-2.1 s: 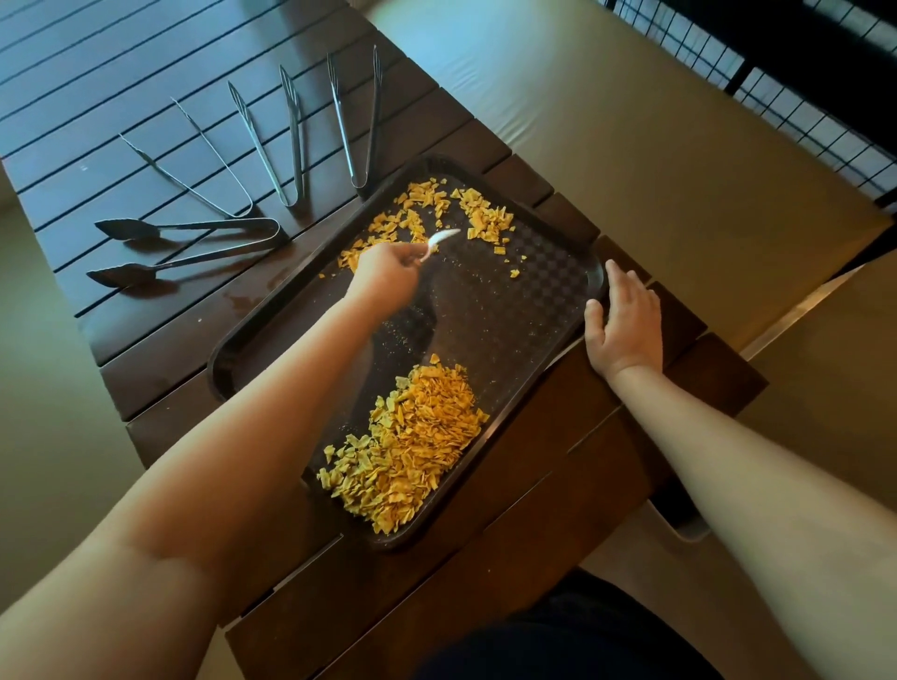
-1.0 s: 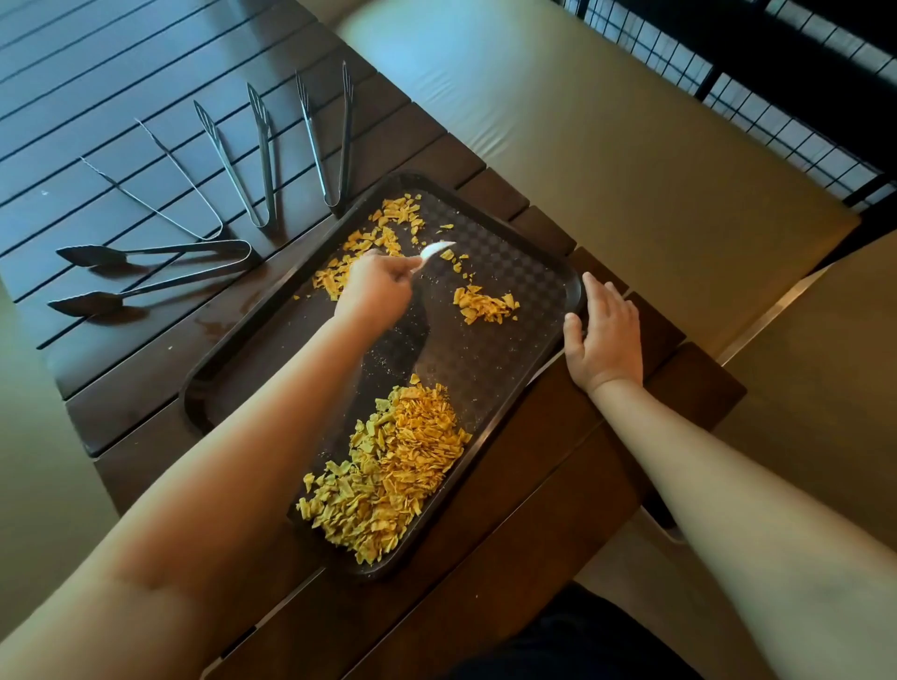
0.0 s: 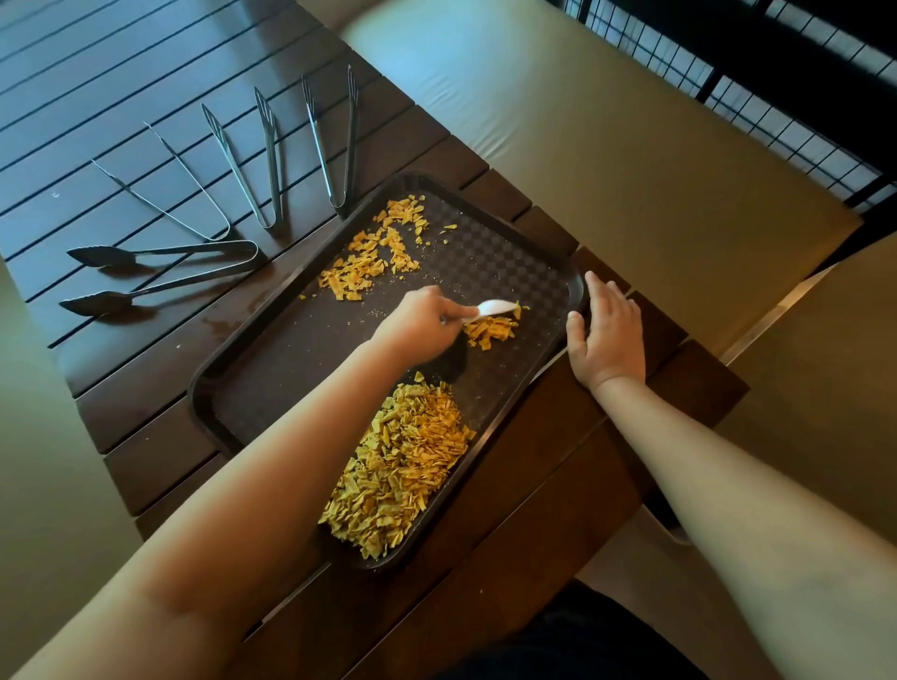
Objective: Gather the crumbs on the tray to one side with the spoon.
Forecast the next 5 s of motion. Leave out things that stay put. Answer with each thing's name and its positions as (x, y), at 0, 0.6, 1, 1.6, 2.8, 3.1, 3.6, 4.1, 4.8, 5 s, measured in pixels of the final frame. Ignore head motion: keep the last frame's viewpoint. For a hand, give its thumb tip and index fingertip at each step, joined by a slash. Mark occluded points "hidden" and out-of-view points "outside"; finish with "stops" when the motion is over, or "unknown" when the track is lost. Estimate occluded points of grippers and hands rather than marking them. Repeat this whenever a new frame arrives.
white plastic spoon: (491, 308) (448, 307) (468, 315) (485, 363) (469, 354) (450, 307) (473, 393) (433, 336) (461, 375) (451, 388)
left hand: (461, 313)/(478, 303) (420, 318)/(433, 303) (439, 319)/(456, 310) (452, 358)/(474, 357) (438, 359)/(454, 351) (424, 321)/(439, 308) (447, 391)/(459, 388) (405, 351)/(420, 336) (429, 376)/(447, 373) (418, 383)/(438, 380)

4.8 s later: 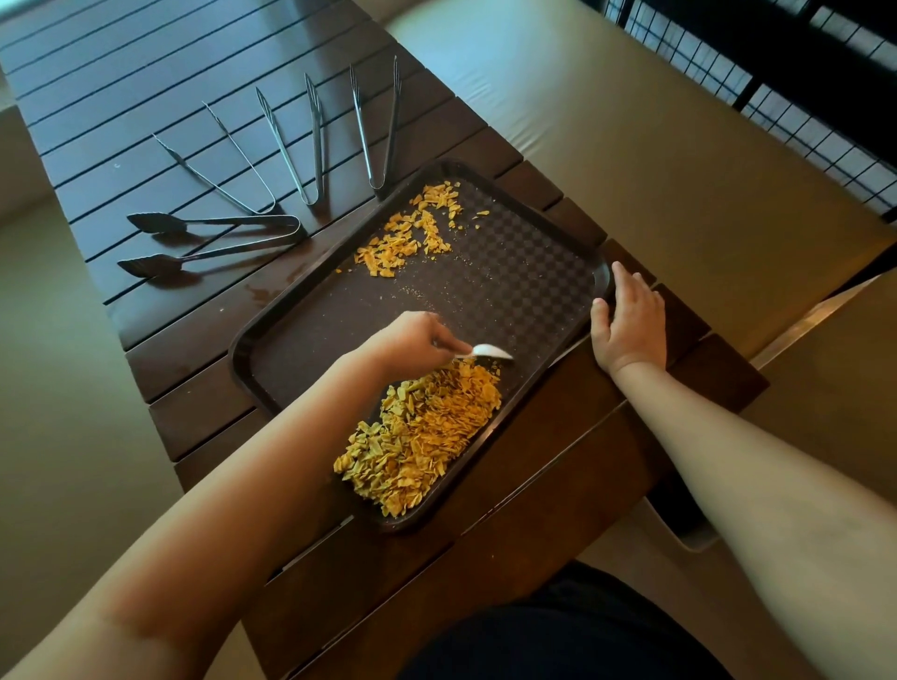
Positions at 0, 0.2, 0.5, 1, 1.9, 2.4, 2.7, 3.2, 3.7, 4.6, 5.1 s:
white plastic spoon: (486, 352) (476, 363) (484, 309) (359, 264) (416, 283) (349, 267) (420, 302) (407, 300) (381, 303) (447, 312) (450, 305)
left hand: (455, 350)/(473, 349) (445, 355)/(464, 355) (457, 316)/(472, 305) (348, 293)/(348, 278) (390, 298)/(400, 285) (338, 299)/(337, 275) (398, 317)/(405, 304) (389, 322)/(394, 304) (366, 330)/(366, 308) (424, 326)/(429, 311) (426, 315)/(433, 304)

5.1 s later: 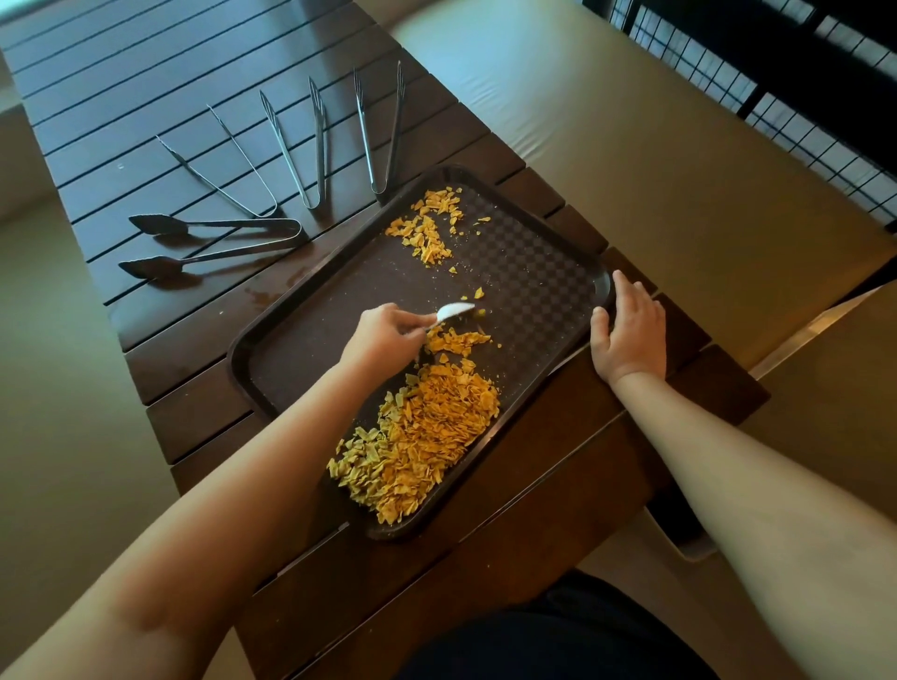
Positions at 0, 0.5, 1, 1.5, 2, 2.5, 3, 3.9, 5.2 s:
white plastic spoon: (450, 311) (427, 294) (454, 357) (466, 304) (417, 296) (416, 359) (408, 390) (377, 394) (408, 321)
left hand: (425, 321)/(433, 310) (402, 310)/(412, 295) (425, 354)/(440, 349) (440, 312)/(451, 303) (392, 313)/(401, 299) (386, 366)/(402, 355) (379, 401)/(396, 388) (346, 395)/(361, 389) (384, 335)/(393, 320)

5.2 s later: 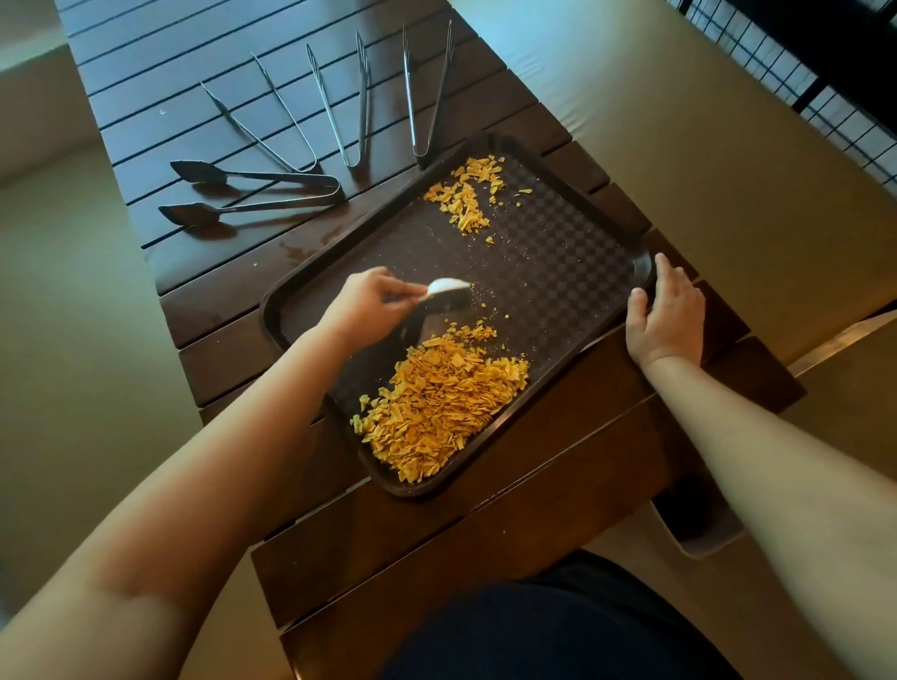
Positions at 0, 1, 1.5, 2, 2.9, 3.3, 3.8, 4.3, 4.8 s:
white plastic spoon: (443, 286) (455, 362) (491, 372) (468, 329) (469, 361) (416, 216) (467, 216) (463, 264) (481, 335)
left hand: (418, 298)/(427, 284) (442, 350)/(447, 344) (479, 358)/(482, 352) (445, 330)/(450, 325) (452, 349)/(456, 346) (399, 235)/(408, 230) (444, 226)/(451, 222) (437, 273)/(448, 263) (455, 331)/(467, 327)

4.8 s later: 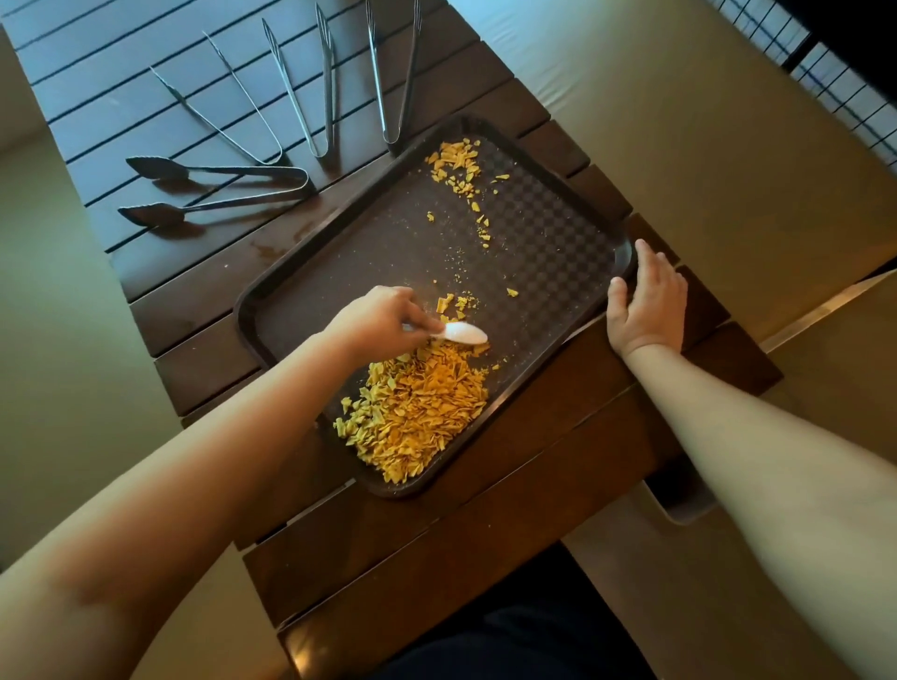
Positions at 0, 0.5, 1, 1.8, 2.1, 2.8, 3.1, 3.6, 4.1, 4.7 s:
white plastic spoon: (460, 332) (439, 320) (497, 277) (465, 309) (454, 317) (405, 218) (402, 183) (467, 149) (421, 168) (478, 205)
left hand: (433, 330)/(445, 325) (412, 321)/(420, 315) (476, 282)/(478, 274) (440, 312)/(448, 307) (425, 318)/(436, 314) (387, 243)/(396, 234) (389, 203)/(395, 194) (454, 167)/(454, 159) (404, 194)/(410, 181) (457, 224)/(462, 212)
right hand: (616, 275)/(640, 243) (615, 275)/(638, 242) (614, 261)/(638, 228) (616, 260)/(631, 224) (616, 259)/(631, 226) (623, 244)/(627, 217) (624, 245)/(621, 217) stops

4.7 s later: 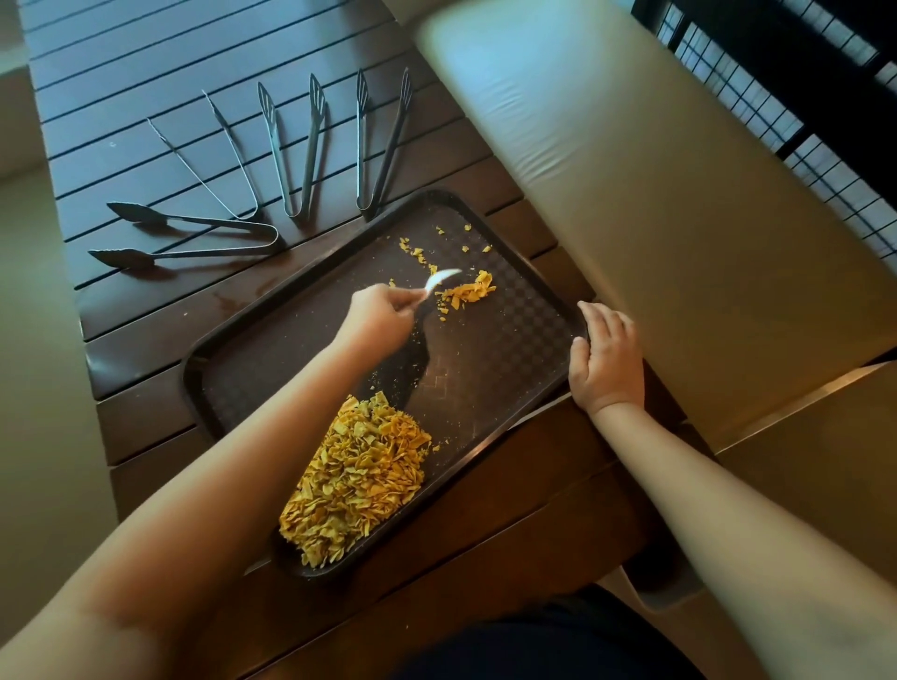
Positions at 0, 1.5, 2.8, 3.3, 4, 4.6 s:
white plastic spoon: (437, 280) (396, 265) (474, 263) (459, 256) (481, 286) (421, 266)
left hand: (412, 298)/(422, 285) (381, 308)/(384, 274) (457, 270)/(456, 265) (443, 266)/(442, 260) (460, 292)/(461, 284) (399, 281)/(408, 265)

